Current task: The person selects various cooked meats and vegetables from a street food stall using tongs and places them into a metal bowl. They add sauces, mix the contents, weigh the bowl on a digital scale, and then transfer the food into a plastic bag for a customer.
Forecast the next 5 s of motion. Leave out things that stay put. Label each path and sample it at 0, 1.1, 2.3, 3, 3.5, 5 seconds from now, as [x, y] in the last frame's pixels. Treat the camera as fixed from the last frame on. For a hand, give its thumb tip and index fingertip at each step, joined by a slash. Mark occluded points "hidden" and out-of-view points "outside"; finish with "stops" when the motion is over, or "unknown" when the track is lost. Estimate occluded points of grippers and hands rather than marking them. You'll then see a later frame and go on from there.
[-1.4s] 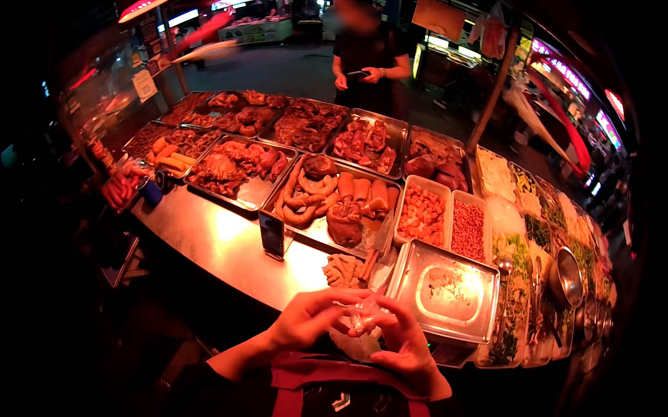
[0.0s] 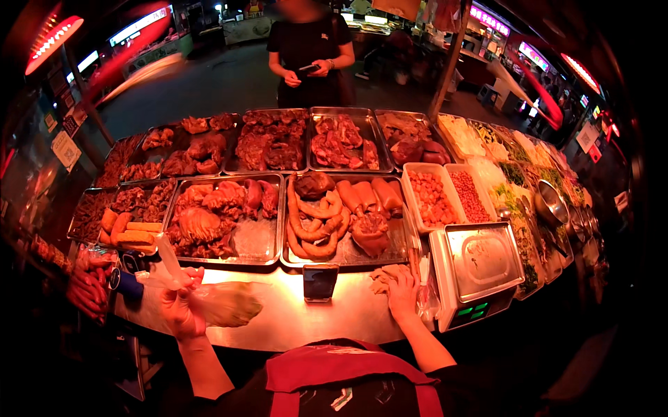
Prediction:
clear plastic bag of food: [221, 302] [240, 248] [279, 149] [273, 154] hidden [278, 188]
left hand: [182, 291]/[188, 283] [206, 214]/[208, 210] [264, 107]/[265, 105] [256, 111]/[257, 108] unknown
right hand: [390, 287]/[390, 280] [389, 297]/[393, 282] [597, 338]/[547, 383] outside/[530, 413] [545, 398]/[549, 381] unknown

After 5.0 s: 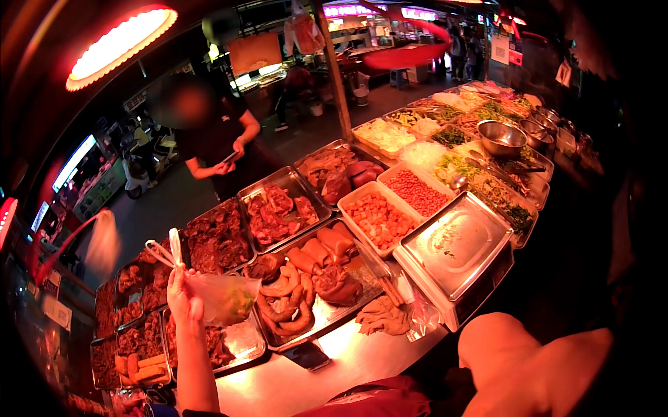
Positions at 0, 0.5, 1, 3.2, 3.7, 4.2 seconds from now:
clear plastic bag of food: [223, 297] [225, 297] [222, 285] [288, 119] stops
left hand: [177, 269]/[179, 265] [180, 269]/[180, 265] [186, 249]/[187, 245] unknown

